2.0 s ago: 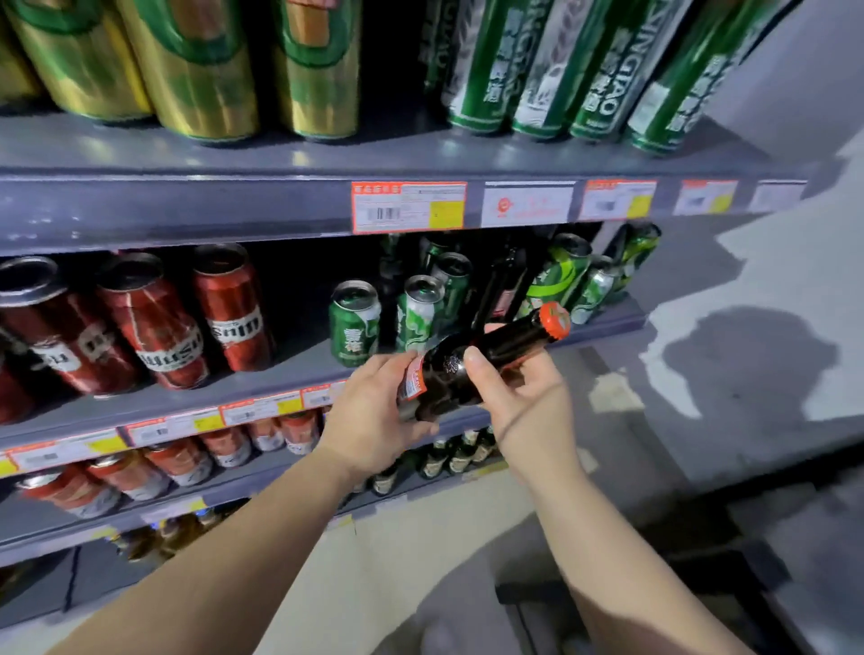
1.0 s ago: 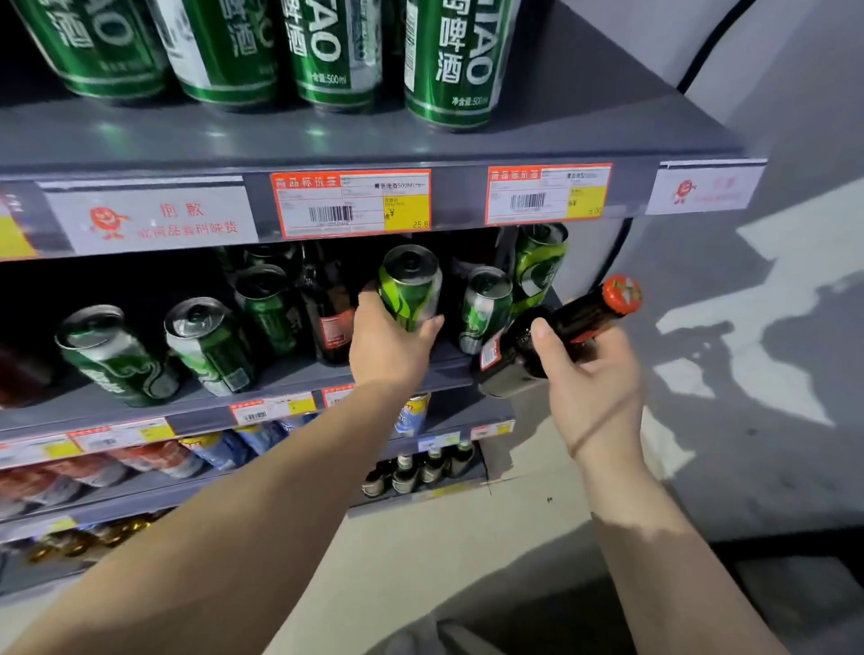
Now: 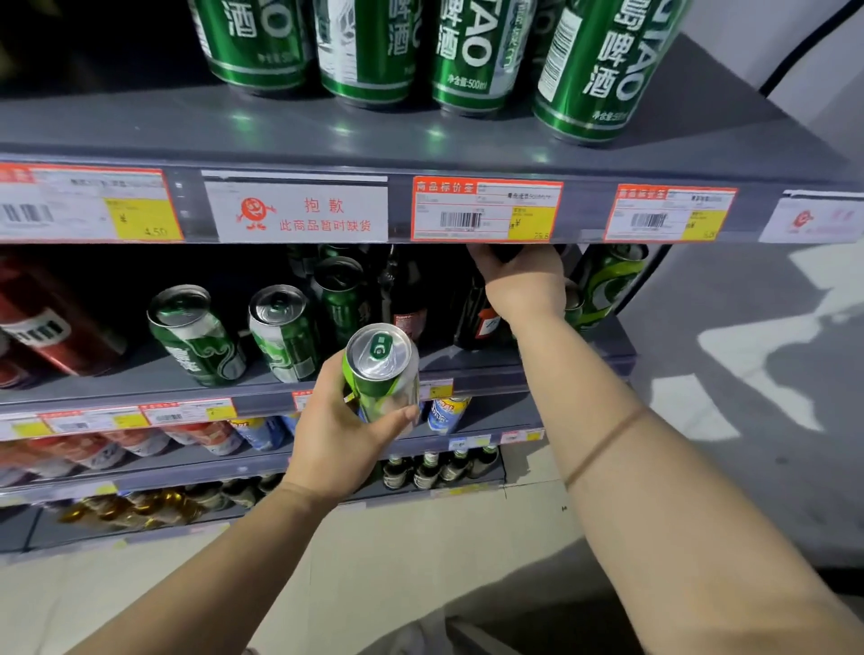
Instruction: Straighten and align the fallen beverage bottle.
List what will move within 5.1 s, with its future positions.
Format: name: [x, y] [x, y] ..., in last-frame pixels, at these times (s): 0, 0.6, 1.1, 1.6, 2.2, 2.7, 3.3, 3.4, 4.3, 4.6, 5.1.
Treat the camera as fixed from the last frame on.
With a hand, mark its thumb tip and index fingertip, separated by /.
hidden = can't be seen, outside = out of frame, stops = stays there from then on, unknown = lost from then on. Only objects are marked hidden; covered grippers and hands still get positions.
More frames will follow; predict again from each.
tall green and white can: [382, 375] [392, 373] [373, 378] [193, 410] outside outside outside outside outside outside outside
short green beer can: [570, 300] [549, 312] [555, 323] [349, 386] [278, 328] [258, 330] stops
tall red Wusu can: hidden hidden hidden outside outside outside outside outside [41, 329] [64, 323] [54, 323]
left hand: [415, 411]/[376, 349] [425, 392]/[388, 351] [408, 390]/[370, 365] [248, 419]/[203, 400] outside outside outside outside outside outside outside
right hand: [469, 230]/[492, 243] [524, 325]/[588, 297] [526, 323]/[570, 309] [314, 405]/[363, 355] [238, 330]/[320, 303] outside outside outside outside/[70, 310] [10, 333]/[105, 318] outside

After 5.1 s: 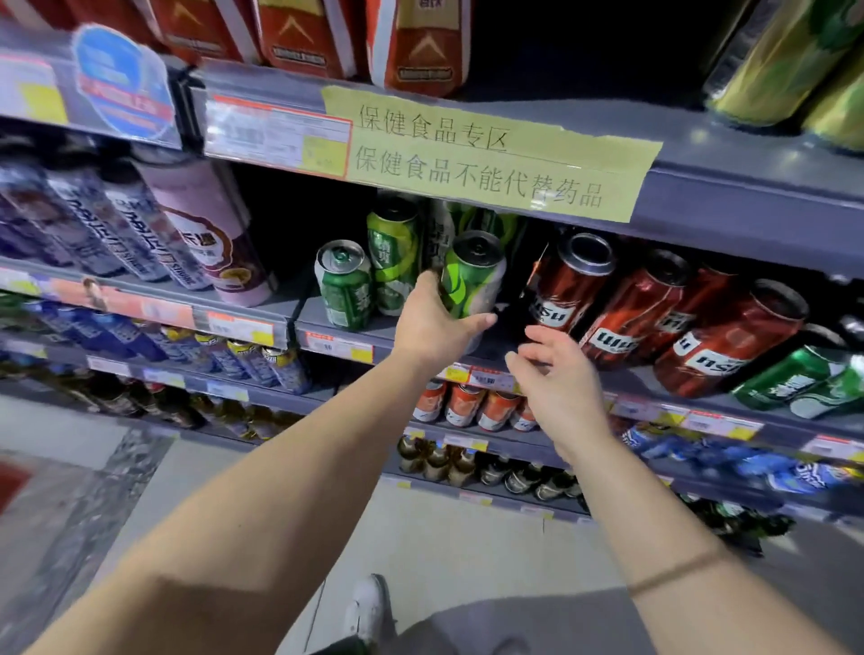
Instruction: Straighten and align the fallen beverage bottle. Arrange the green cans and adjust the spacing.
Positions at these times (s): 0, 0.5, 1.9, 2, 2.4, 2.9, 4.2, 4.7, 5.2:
short green beer can: [830, 388] [830, 388] [830, 388] [830, 388] [830, 388] [807, 351] [827, 361] stops
short green beer can: [344, 284] [345, 278] outside outside outside outside stops
short green beer can: [790, 374] [790, 374] [790, 374] [790, 374] [778, 358] [787, 311] [796, 309] stops
left hand: [493, 313]/[453, 288] [368, 304]/[299, 253] outside outside [805, 391]/[738, 363] [834, 384]/[749, 353] outside outside outside
right hand: [507, 353]/[520, 329] [442, 315]/[475, 317] outside outside outside outside outside outside outside

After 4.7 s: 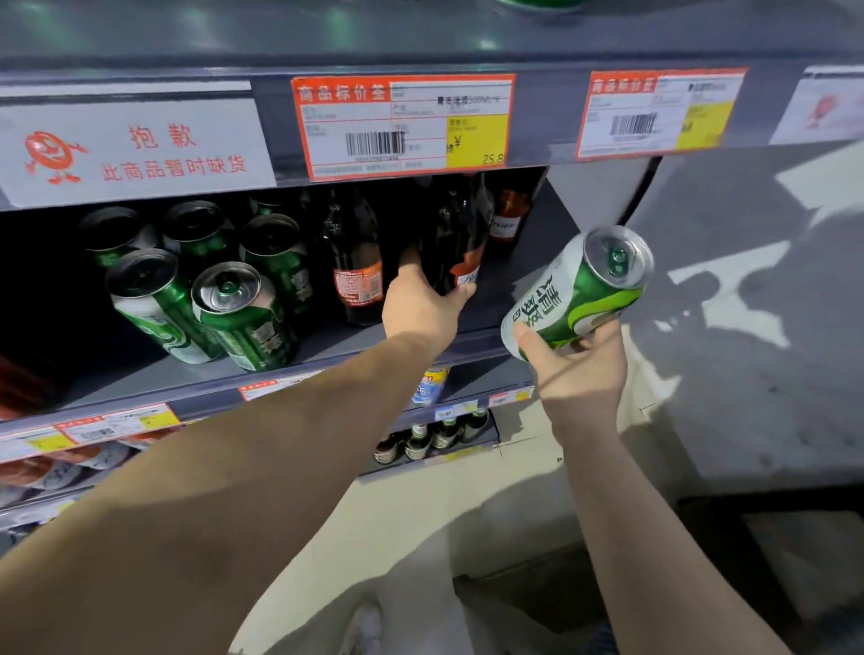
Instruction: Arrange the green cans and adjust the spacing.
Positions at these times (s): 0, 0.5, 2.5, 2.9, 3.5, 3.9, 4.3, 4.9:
brown beer bottle with orange cap: [456, 236] [521, 233] [533, 246] stops
tall green and white can: [578, 294] [585, 321] outside outside outside outside outside outside
left hand: [469, 279]/[429, 264] [518, 285]/[479, 248] outside outside outside outside outside outside
right hand: [518, 328]/[558, 313] [530, 356]/[565, 339] outside outside outside outside outside outside

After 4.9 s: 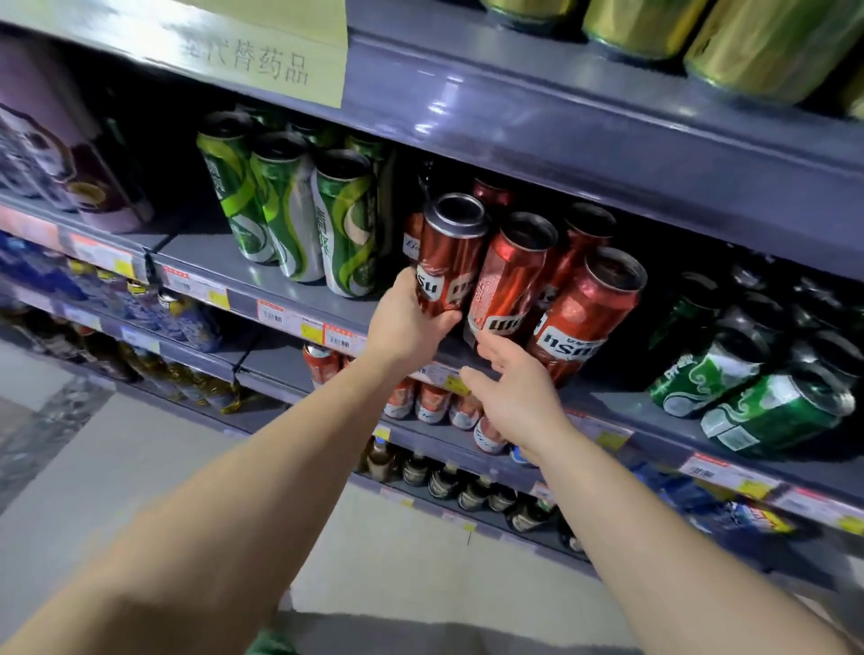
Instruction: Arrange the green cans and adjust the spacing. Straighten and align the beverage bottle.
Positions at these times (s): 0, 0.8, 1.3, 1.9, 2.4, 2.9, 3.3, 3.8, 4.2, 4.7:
red Wusu can with silver end: [448, 257] [478, 260] stops
brown beer bottle with orange cap: [417, 219] [425, 218] [441, 208] [439, 214] [412, 257] [512, 316] outside outside outside outside
left hand: [455, 313]/[431, 282] [439, 264]/[413, 232] [443, 258]/[402, 227] [443, 262]/[408, 233] [415, 307]/[388, 261] [463, 372]/[470, 298] [791, 540]/[822, 464] outside outside outside
right hand: [465, 367]/[476, 326] [440, 341]/[445, 302] [438, 345]/[446, 307] [436, 348]/[444, 306] [405, 327]/[444, 293] [439, 363]/[471, 332] [800, 544]/[839, 514] outside outside outside

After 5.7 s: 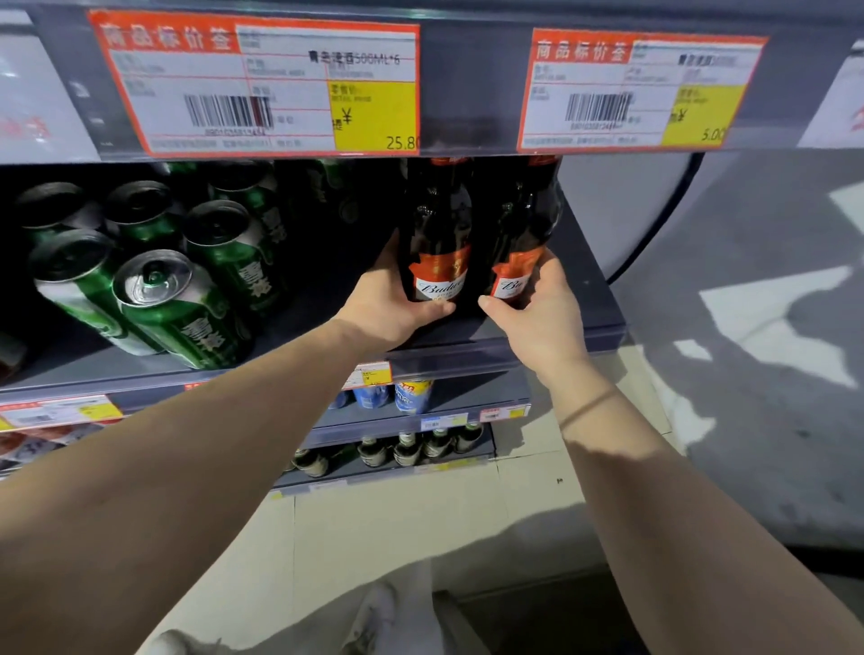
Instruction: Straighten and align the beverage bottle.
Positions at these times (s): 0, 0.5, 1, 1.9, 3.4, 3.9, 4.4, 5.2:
short green beer can: [92, 292] [92, 292] [92, 292] [106, 279] [174, 289] stops
short green beer can: [180, 309] [180, 309] [180, 309] [180, 309] [293, 286] [303, 282] stops
short green beer can: [57, 213] [57, 213] [57, 213] [57, 213] [57, 213] [57, 213] [99, 217] [105, 256]
brown beer bottle with orange cap: [437, 236] [446, 233] [447, 228] [296, 252] stops
left hand: [447, 306]/[420, 253] [458, 299]/[412, 247] [455, 303]/[417, 250] [145, 326]/[90, 266] [231, 334]/[192, 297] [166, 327]/[151, 289] [197, 258]/[65, 200] [170, 294]/[127, 255]
right hand: [481, 297]/[515, 264] [480, 281]/[538, 264] [491, 297]/[548, 271] [256, 310]/[291, 232] [244, 324]/[314, 291] [332, 316]/[361, 260] [349, 298]/[372, 232] [355, 264]/[352, 238]

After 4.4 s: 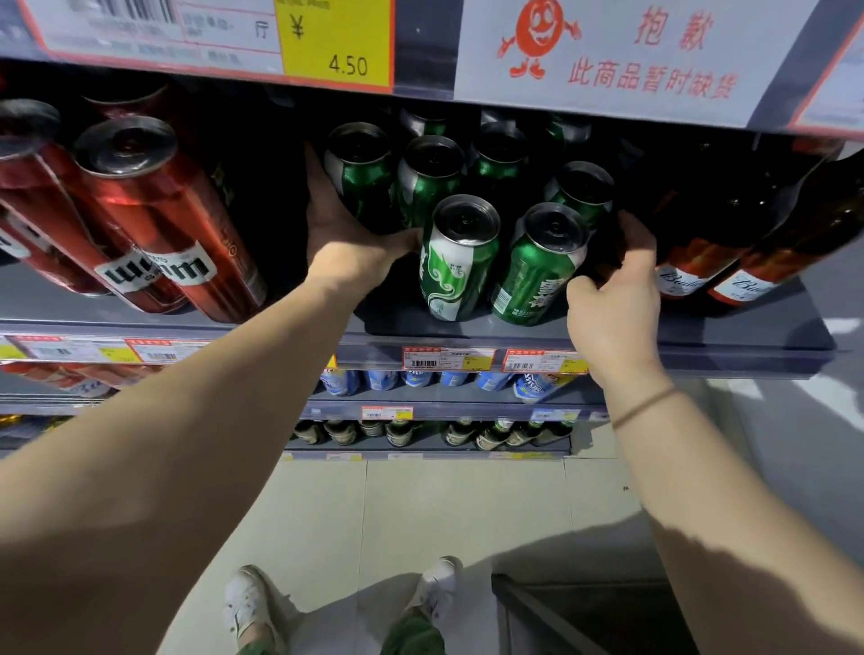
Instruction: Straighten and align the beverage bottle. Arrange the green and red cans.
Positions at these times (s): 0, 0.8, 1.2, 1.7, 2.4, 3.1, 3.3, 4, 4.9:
short green beer can: [458, 257] [458, 257] [458, 257] [506, 259] [505, 242] stops
short green beer can: [539, 263] [539, 263] [552, 256] [578, 247] [569, 247] [573, 265] stops
short green beer can: [359, 173] [362, 212] [394, 243] [426, 236] [434, 235] [444, 242] stops
tall red Wusu can: [173, 219] [173, 219] [173, 219] [173, 219] [173, 219] [173, 219] [173, 219] [241, 216] [259, 191]
red Wusu can with silver end: outside outside outside outside outside outside outside [36, 183] [41, 185]
left hand: [432, 225]/[310, 151] [405, 257]/[356, 213] [416, 297]/[382, 247] [441, 287]/[404, 235] [445, 289]/[398, 232] [241, 293]/[195, 290] [69, 281]/outside [81, 272]/[61, 189] [85, 273]/[106, 213]
right hand: [580, 284]/[613, 220] [583, 250]/[583, 223] [512, 284]/[561, 273] [484, 328]/[489, 310] [530, 284]/[580, 278] [288, 309]/[335, 251] [176, 300]/[270, 251] [182, 287]/[247, 260] [199, 288]/[229, 243]

